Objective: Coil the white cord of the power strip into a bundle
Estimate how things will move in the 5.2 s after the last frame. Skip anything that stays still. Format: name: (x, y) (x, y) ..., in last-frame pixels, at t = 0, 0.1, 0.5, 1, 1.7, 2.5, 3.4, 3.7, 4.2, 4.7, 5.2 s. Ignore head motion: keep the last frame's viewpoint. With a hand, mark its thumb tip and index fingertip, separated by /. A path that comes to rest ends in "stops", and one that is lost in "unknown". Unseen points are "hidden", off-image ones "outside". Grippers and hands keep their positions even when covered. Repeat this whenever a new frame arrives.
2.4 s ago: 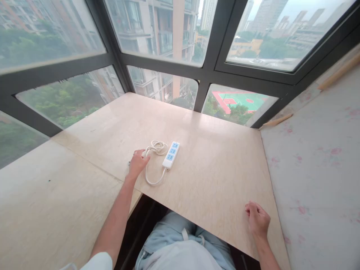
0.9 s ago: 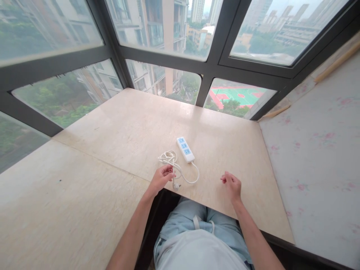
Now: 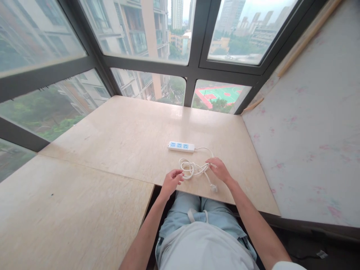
white power strip with blue sockets and white cord: (182, 147) (182, 148) (185, 148) (184, 147) (185, 147) (189, 146) (195, 145) stops
left hand: (183, 174)/(184, 173) (180, 173)/(180, 170) (190, 169)/(194, 165) (200, 170)/(199, 162) (212, 172)/(211, 166) (225, 171)/(222, 169) (233, 169)/(231, 170) (238, 169)/(236, 170) (230, 164)/(228, 166) (225, 160)/(223, 163) (225, 162)/(221, 166)
right hand: (209, 165)/(205, 164) (212, 163)/(208, 161) (228, 159)/(223, 159) (227, 185)/(226, 176) (242, 176)/(240, 172) (241, 163)/(240, 158) (244, 166)/(241, 161) (237, 172)/(234, 170) (241, 175)/(241, 176) (262, 177)/(263, 180) (256, 174)/(256, 175)

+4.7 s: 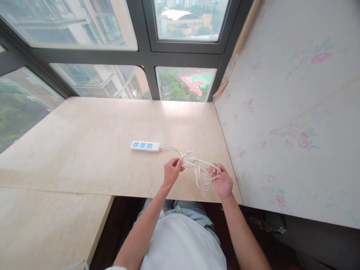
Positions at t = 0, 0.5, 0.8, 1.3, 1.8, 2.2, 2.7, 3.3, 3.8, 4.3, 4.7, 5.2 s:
white power strip with blue sockets and white cord: (146, 146) (146, 146) (145, 146) (144, 147) (143, 148) (139, 148) (135, 147) (140, 146) (141, 145) (138, 146) (140, 146) (141, 146)
left hand: (183, 159)/(183, 162) (184, 161)/(183, 165) (186, 162)/(185, 165) (178, 159)/(178, 164) (165, 169)/(167, 172) (174, 172)/(175, 181) (180, 172)/(181, 166) (170, 160)/(170, 160) (170, 155)/(168, 154) (158, 172)/(163, 175) (152, 188)/(159, 189) (151, 171)/(156, 171)
right hand: (217, 174)/(218, 176) (212, 170)/(214, 171) (200, 164)/(201, 169) (222, 158)/(219, 162) (230, 155)/(231, 158) (212, 161)/(210, 162) (198, 166)/(191, 172) (186, 189)/(178, 189) (182, 192)/(174, 190) (154, 194)/(151, 198) (154, 186)/(153, 188) (181, 165)/(179, 165)

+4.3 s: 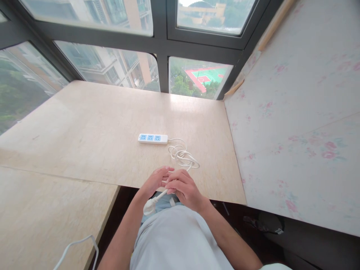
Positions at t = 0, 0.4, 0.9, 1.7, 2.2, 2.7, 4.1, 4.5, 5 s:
left hand: (168, 166)/(172, 170) (163, 182)/(169, 184) (160, 165)/(165, 165) (189, 170)/(183, 162) (183, 171)/(183, 169) (172, 168)/(174, 165) (171, 163)/(171, 163) stops
right hand: (170, 189)/(166, 192) (167, 181)/(165, 182) (192, 161)/(189, 162) (189, 160)/(185, 163) (190, 163)/(188, 166) (203, 158)/(202, 164) (179, 164)/(180, 166) (194, 161)/(192, 160) (201, 157)/(200, 157)

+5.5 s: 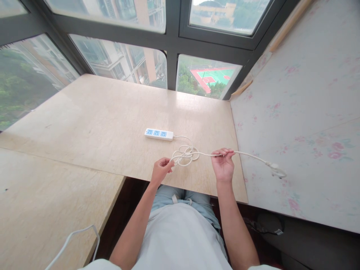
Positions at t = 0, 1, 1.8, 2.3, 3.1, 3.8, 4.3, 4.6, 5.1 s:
left hand: (175, 162)/(173, 164) (165, 158)/(165, 160) (126, 147)/(125, 147) (117, 141)/(113, 137) (185, 170)/(188, 169) (186, 167)/(188, 168) (165, 166)/(163, 165) (179, 165)/(179, 159) (178, 156)/(183, 157)
right hand: (233, 151)/(233, 152) (239, 119)/(235, 127) (257, 132)/(249, 133) (232, 139)/(228, 140) (218, 158)/(217, 157) (193, 165)/(191, 167) (198, 164)/(197, 166) (197, 164)/(196, 167) (200, 164)/(199, 167)

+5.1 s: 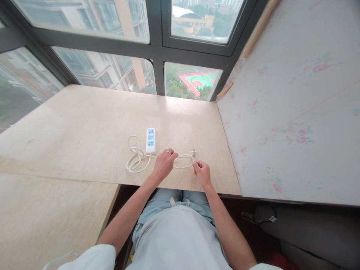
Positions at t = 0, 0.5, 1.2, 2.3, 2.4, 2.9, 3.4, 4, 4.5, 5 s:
white power strip with blue sockets and white cord: (151, 140) (152, 141) (150, 141) (146, 142) (146, 142) (147, 142) (150, 143) (143, 147) (141, 150) (92, 158)
left hand: (172, 157)/(177, 158) (137, 156)/(137, 158) (167, 149)/(169, 150) (133, 154)/(129, 149) (135, 156)/(130, 151) (138, 159)/(136, 158) (139, 163)/(137, 162) (159, 182)/(162, 181) (157, 155)/(158, 146) (111, 155)/(109, 148)
right hand: (193, 163)/(193, 167) (198, 161)/(200, 165) (196, 166)/(198, 164) (209, 149)/(209, 146) (210, 145)/(212, 144) (200, 141)/(203, 153) (174, 163)/(171, 156) (175, 135)/(175, 134) (215, 127)/(217, 124) (226, 134)/(226, 133)

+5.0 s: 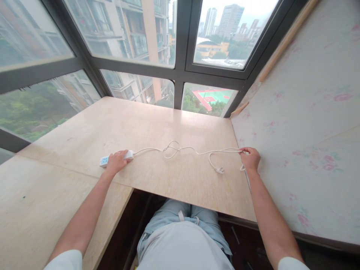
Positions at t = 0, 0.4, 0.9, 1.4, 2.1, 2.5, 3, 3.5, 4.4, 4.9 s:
white power strip with blue sockets and white cord: (117, 159) (105, 158) (104, 159) (104, 158) (106, 157) (107, 157) (107, 158) (113, 158) (114, 158) (116, 158)
left hand: (130, 159)/(129, 152) (118, 157)/(117, 153) (158, 155)/(159, 145) (166, 159)/(164, 158) (163, 162)/(163, 164) (145, 171)/(147, 171) (165, 169)/(163, 165) (159, 170)/(162, 171) (179, 170)/(180, 161) (159, 163)/(161, 162)
right hand: (241, 151)/(241, 150) (232, 156)/(228, 156) (217, 162)/(208, 155) (180, 164)/(176, 159) (177, 159)/(176, 159) (179, 161)/(178, 161) (178, 163)/(177, 163) (183, 161)/(182, 161) (186, 160)/(186, 160) (188, 159)/(188, 160)

